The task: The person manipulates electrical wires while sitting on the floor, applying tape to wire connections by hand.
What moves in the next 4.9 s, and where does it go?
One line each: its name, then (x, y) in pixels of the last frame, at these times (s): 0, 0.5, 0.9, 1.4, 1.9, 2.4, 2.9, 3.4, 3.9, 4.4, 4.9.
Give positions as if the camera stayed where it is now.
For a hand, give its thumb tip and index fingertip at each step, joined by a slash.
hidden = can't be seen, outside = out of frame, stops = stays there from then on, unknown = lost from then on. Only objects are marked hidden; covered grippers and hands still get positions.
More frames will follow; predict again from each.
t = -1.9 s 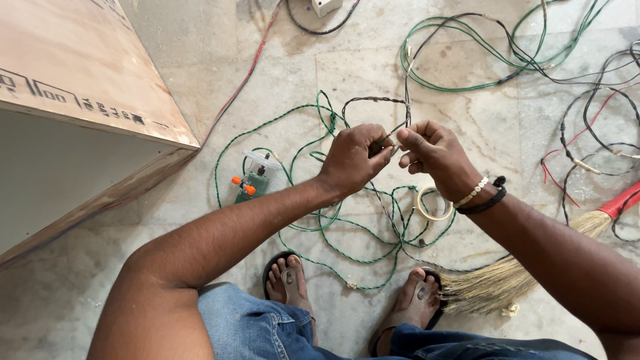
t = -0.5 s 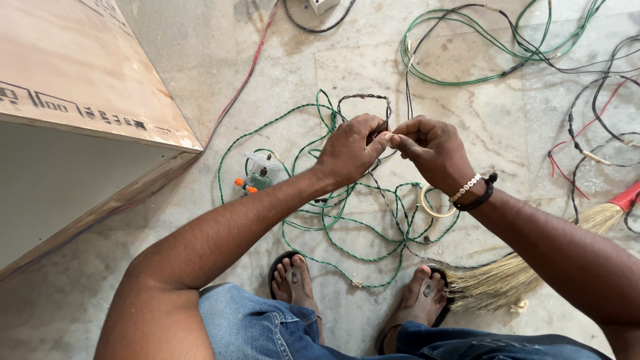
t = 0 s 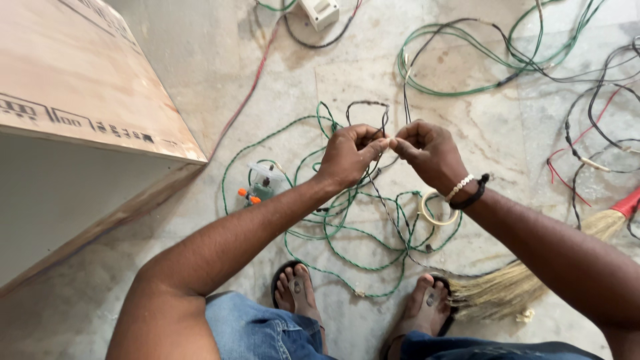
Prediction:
bunch of green and black wires: (387, 144) (378, 138) (383, 140) (388, 145) (388, 146) (386, 157) (385, 150) (386, 148) (386, 143) (388, 150) (389, 145)
left hand: (389, 139)/(386, 140) (380, 130)/(380, 130) (382, 130)/(382, 134) (387, 138)/(387, 128) (385, 140)/(382, 139) (390, 154)/(385, 160) (385, 142)/(383, 152) (387, 141)/(381, 143) (383, 134)/(388, 133) (390, 141)/(395, 139) (388, 137)/(388, 136)
right hand: (393, 140)/(399, 139) (391, 152)/(397, 148) (389, 149)/(387, 141) (392, 145)/(386, 151) (395, 149)/(388, 143) (394, 156)/(390, 154) (391, 154)/(390, 148) (388, 153)/(390, 157) (396, 144)/(386, 146) (399, 146)/(388, 147) (391, 147)/(383, 154)

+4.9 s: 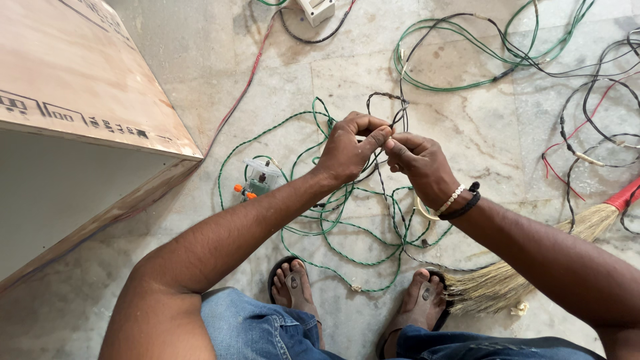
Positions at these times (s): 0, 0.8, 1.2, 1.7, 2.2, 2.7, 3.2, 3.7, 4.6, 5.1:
bunch of green and black wires: (388, 140) (391, 145) (387, 151) (381, 150) (382, 155) (380, 152) (375, 150) (369, 152) (374, 155) (380, 157)
roll of cream masking tape: (433, 204) (433, 204) (433, 204) (429, 200) (419, 160) (406, 143) (401, 145) (381, 164) (389, 158) (395, 171)
left hand: (387, 132)/(387, 132) (384, 138)/(381, 142) (386, 142)/(383, 148) (379, 141)/(386, 143) (380, 144)/(385, 149) (368, 142)/(381, 144) (370, 148)/(376, 138) (381, 159)/(376, 150) (377, 154)/(378, 137) (379, 164)/(376, 141)
right hand: (390, 142)/(382, 150) (400, 136)/(398, 146) (393, 141)/(390, 152) (426, 214)/(440, 209) (425, 158)/(427, 164) (422, 140)/(413, 141) (418, 148)/(411, 145) (387, 180)/(386, 169) (390, 160)/(387, 178) (390, 159)/(392, 182)

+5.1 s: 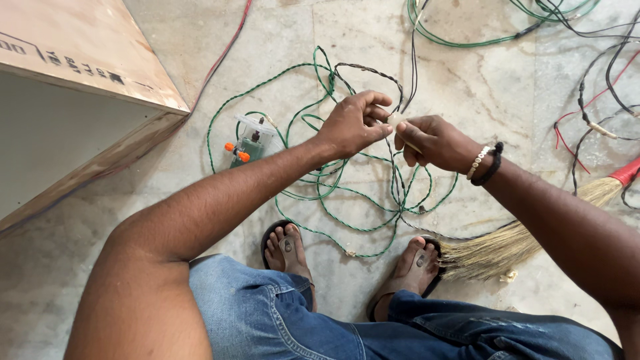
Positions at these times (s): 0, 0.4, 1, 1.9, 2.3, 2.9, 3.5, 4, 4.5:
bunch of green and black wires: (390, 122) (393, 126) (391, 129) (384, 128) (375, 115) (379, 118) (387, 125) (391, 134) (391, 127)
roll of cream masking tape: (408, 138) (413, 142) (412, 147) (412, 147) (422, 153) (500, 124) (461, 167) stops
strip of cream masking tape: hidden hidden hidden hidden (388, 116) (408, 112) (391, 119) (392, 134) (390, 120)
left hand: (389, 129)/(386, 104) (395, 126)/(392, 119) (392, 121)/(394, 124) (385, 113)/(381, 110) (372, 99)/(369, 101) (375, 107)/(372, 112) (382, 113)/(382, 119) (393, 125)/(379, 137) (378, 108)/(382, 118)
right hand: (401, 124)/(401, 150) (397, 124)/(400, 150) (397, 121)/(394, 153) (395, 129)/(387, 132) (408, 134)/(405, 145) (494, 103)/(485, 103) (400, 121)/(398, 104) (398, 136)/(406, 129) (411, 127)/(417, 94)

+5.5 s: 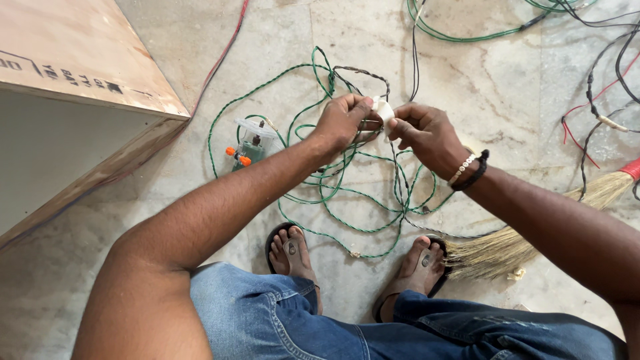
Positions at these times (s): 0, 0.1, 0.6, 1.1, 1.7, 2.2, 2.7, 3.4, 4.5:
bunch of green and black wires: (384, 120) (384, 120) (387, 118) (393, 130) (393, 137) (393, 134) (398, 141) (394, 129) (405, 112)
strip of cream masking tape: (384, 112) (384, 112) (389, 115) (398, 124) (401, 136) (385, 133) (387, 132) (399, 105) (417, 95)
left hand: (370, 99)/(375, 110) (369, 98)/(374, 107) (376, 100)/(377, 111) (387, 115)/(393, 125) (385, 145)/(390, 136) (376, 135)/(375, 130) (368, 124)/(374, 111) (391, 104)/(389, 88) (402, 89)/(398, 107)
right hand: (392, 122)/(388, 124) (393, 126)/(392, 131) (394, 114)/(389, 122) (390, 130)/(386, 125) (405, 116)/(399, 130) (399, 130)/(392, 132) (404, 134)/(403, 141) (406, 125)/(399, 132) (412, 102)/(410, 99)

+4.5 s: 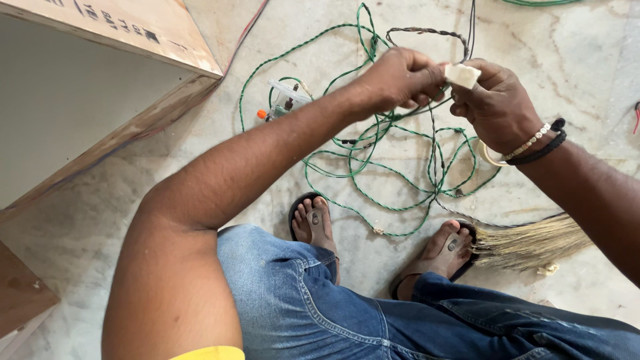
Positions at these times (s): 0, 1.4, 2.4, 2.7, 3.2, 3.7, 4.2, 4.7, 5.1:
bunch of green and black wires: (446, 94) (438, 96) (436, 95) (438, 93) (444, 90) (445, 89) (451, 82) (453, 80) (451, 86)
strip of cream masking tape: (462, 76) (443, 89) (428, 81) (440, 83) (440, 81) (436, 90) (462, 102) (466, 92) (459, 85)
left hand: (447, 67)/(439, 88) (441, 92)/(436, 89) (441, 91)/(417, 88) (446, 99)/(427, 88) (441, 106)/(432, 74) (446, 93)/(443, 83) (439, 95)/(455, 82) (459, 77)/(446, 80) (462, 87)/(439, 88)
right hand: (454, 83)/(453, 81) (440, 93)/(442, 98) (455, 81)/(442, 86) (451, 76)/(444, 85) (464, 72)/(457, 77) (462, 74)/(454, 78) (465, 78)/(457, 70) (465, 72)/(464, 58) (469, 66)/(457, 73)

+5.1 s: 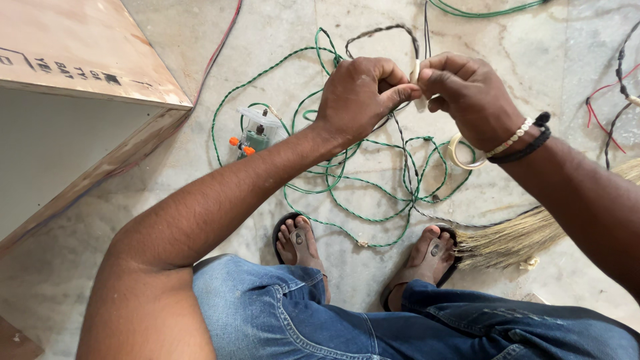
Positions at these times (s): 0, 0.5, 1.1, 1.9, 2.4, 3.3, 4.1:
bunch of green and black wires: (412, 92) (418, 88) (411, 101) (408, 95) (406, 99) (407, 110) (406, 117)
strip of cream masking tape: (419, 90) (427, 93) (411, 96) (409, 93) (407, 91) (407, 101) (408, 107)
left hand: (422, 93)/(401, 95) (417, 88)/(412, 74) (409, 101)/(386, 106) (423, 93)/(404, 108) (410, 101)/(398, 104) (411, 119)/(389, 116) (419, 129)/(404, 102)
right hand: (427, 71)/(417, 79) (425, 76)/(421, 77) (417, 95)/(418, 93) (403, 104)/(416, 98) (411, 100)/(413, 98) (411, 106)/(418, 110) (415, 111)/(412, 122)

